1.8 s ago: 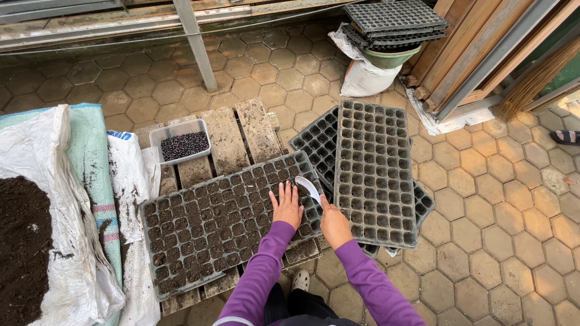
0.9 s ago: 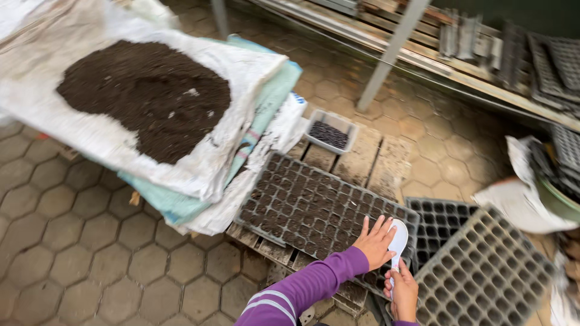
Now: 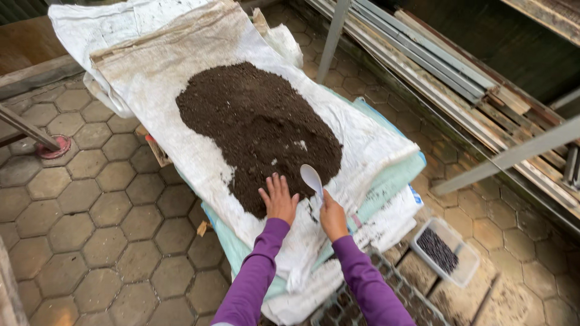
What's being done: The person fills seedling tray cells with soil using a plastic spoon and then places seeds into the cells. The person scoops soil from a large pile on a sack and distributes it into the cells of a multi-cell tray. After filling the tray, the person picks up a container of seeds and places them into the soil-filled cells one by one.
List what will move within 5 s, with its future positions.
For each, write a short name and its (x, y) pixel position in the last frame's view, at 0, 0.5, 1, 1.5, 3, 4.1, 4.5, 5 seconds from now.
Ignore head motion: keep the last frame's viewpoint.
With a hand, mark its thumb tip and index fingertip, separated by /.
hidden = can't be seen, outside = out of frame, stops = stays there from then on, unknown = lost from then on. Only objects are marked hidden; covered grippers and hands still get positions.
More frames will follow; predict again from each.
white plastic spoon: (314, 183) (280, 154) (286, 175) (306, 192) outside outside outside outside
left hand: (297, 194)/(281, 176) (269, 161)/(255, 147) (270, 162)/(261, 149) (298, 179)/(291, 164) outside outside outside outside
right hand: (325, 204)/(325, 189) (284, 174)/(286, 162) (290, 184)/(286, 177) (309, 205)/(305, 192) outside outside outside outside

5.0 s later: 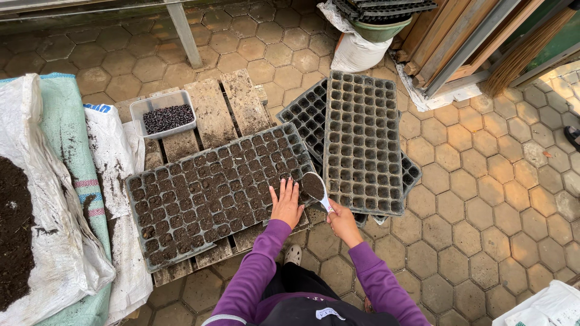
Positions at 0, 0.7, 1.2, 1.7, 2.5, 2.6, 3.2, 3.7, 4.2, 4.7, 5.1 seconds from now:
white plastic spoon: (318, 192) (320, 191) (319, 188) (314, 178) (311, 165) (312, 167) (318, 194) (319, 196) (322, 190) (323, 189) (321, 195)
left hand: (302, 205)/(296, 183) (310, 202)/(291, 175) (311, 199)/(291, 173) (305, 193)/(286, 171) (304, 192)/(289, 170) (303, 191)/(289, 168) (309, 207)/(287, 171) (307, 207)/(288, 170) (311, 207)/(287, 170) (315, 209)/(286, 176) (316, 209)/(284, 178)
right hand: (331, 213)/(327, 197) (335, 211)/(331, 197) (333, 210)/(328, 193) (326, 198)/(324, 184) (321, 184)/(319, 171) (322, 187)/(319, 173) (333, 214)/(329, 196) (336, 212)/(331, 198) (345, 197)/(334, 187) stops

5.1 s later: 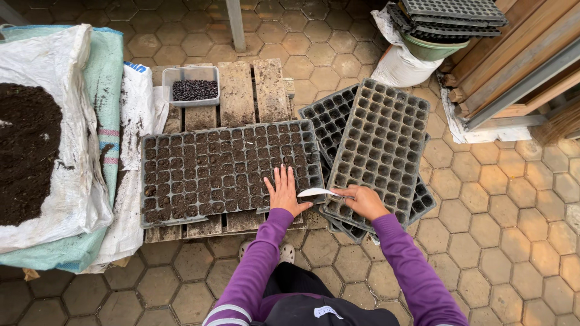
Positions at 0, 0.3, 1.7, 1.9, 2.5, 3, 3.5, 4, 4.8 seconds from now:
white plastic spoon: (319, 192) (322, 191) (98, 114) (45, 95) (71, 125) (61, 129) (99, 109) (261, 142) (327, 141)
left hand: (311, 205)/(287, 167) (312, 201)/(289, 168) (78, 126)/(41, 120) (25, 126)/outside (48, 135)/(25, 134) (35, 126)/(7, 120) (87, 107)/(59, 90) (250, 136)/(239, 112) (319, 152)/(311, 131)
right hand: (347, 201)/(332, 189) (344, 207)/(336, 192) (124, 130)/(118, 117) (73, 106)/(65, 94) (88, 132)/(83, 127) (71, 135)/(68, 130) (111, 123)/(107, 111) (265, 158)/(264, 143) (336, 160)/(333, 149)

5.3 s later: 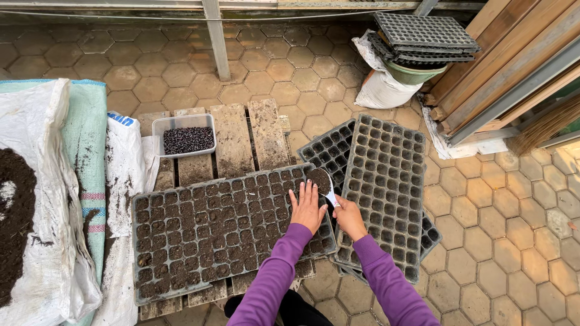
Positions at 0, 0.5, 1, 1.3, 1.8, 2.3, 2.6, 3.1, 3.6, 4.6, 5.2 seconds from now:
white plastic spoon: (325, 188) (328, 184) (327, 183) (328, 181) (326, 180) (326, 187) (325, 193) (329, 197) (330, 203) (328, 186) (321, 174)
left hand: (325, 205)/(313, 184) (325, 205)/(313, 185) (324, 205)/(312, 185) (324, 206)/(311, 185) (322, 205)/(310, 184) (320, 206)/(308, 187) (319, 209)/(307, 189) (319, 213)/(308, 194) (319, 219)/(308, 199) (317, 208)/(306, 187) (322, 199)/(312, 177)
right hand: (337, 207)/(334, 194) (341, 203)/(337, 190) (341, 200)/(338, 188) (341, 199)/(338, 186) (339, 198)/(337, 186) (339, 205)/(336, 192) (339, 213)/(336, 198) (343, 218)/(341, 203) (345, 225)/(341, 209) (341, 207)/(338, 194) (334, 199)/(335, 180)

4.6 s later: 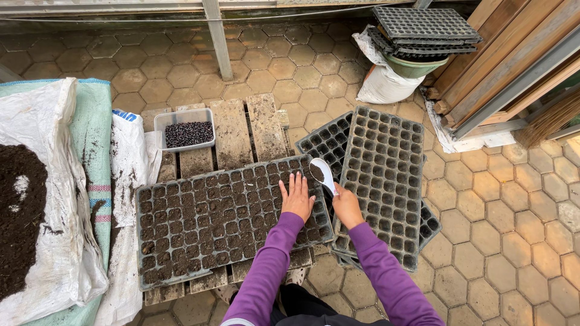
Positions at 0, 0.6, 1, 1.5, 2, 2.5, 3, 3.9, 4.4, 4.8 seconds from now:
white plastic spoon: (324, 175) (317, 162) (318, 166) (299, 162) (117, 166) (27, 216) (49, 217) (204, 191) (327, 192) (329, 192)
left hand: (314, 196)/(303, 177) (318, 188)/(308, 167) (313, 181)/(301, 161) (290, 172)/(275, 150) (99, 178)/(63, 170) (35, 237)/(3, 247) (17, 226)/outside (182, 183)/(162, 162) (321, 199)/(309, 178) (326, 206)/(312, 185)
right hand: (337, 195)/(335, 182) (330, 187)/(330, 168) (332, 190)/(332, 174) (305, 183)/(304, 169) (144, 179)/(136, 166) (64, 224)/(49, 210) (63, 225)/(61, 216) (213, 210)/(209, 195) (339, 216)/(335, 199) (339, 214)/(335, 199)

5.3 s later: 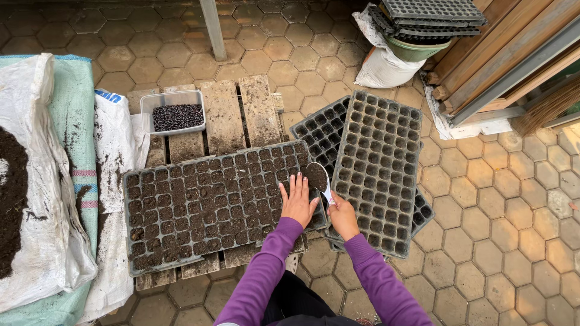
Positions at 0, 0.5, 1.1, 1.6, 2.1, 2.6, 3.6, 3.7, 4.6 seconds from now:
white plastic spoon: (322, 183) (325, 186) (326, 191) (329, 195) (328, 187) (326, 182) (326, 199) (327, 198) (330, 205)
left hand: (317, 198)/(303, 177) (314, 199)/(302, 179) (314, 204)/(303, 183) (315, 206)/(305, 186) (315, 206)/(304, 185) (315, 206)/(304, 185) (315, 214)/(306, 190) (315, 214)/(307, 191) (314, 222)/(308, 196)
right hand: (332, 205)/(331, 190) (335, 208)/(335, 193) (335, 212)/(336, 196) (339, 217)/(338, 201) (337, 210)/(338, 195) (335, 204)/(337, 189) (337, 222)/(337, 206) (338, 223)/(337, 206) (342, 231)/(343, 214)

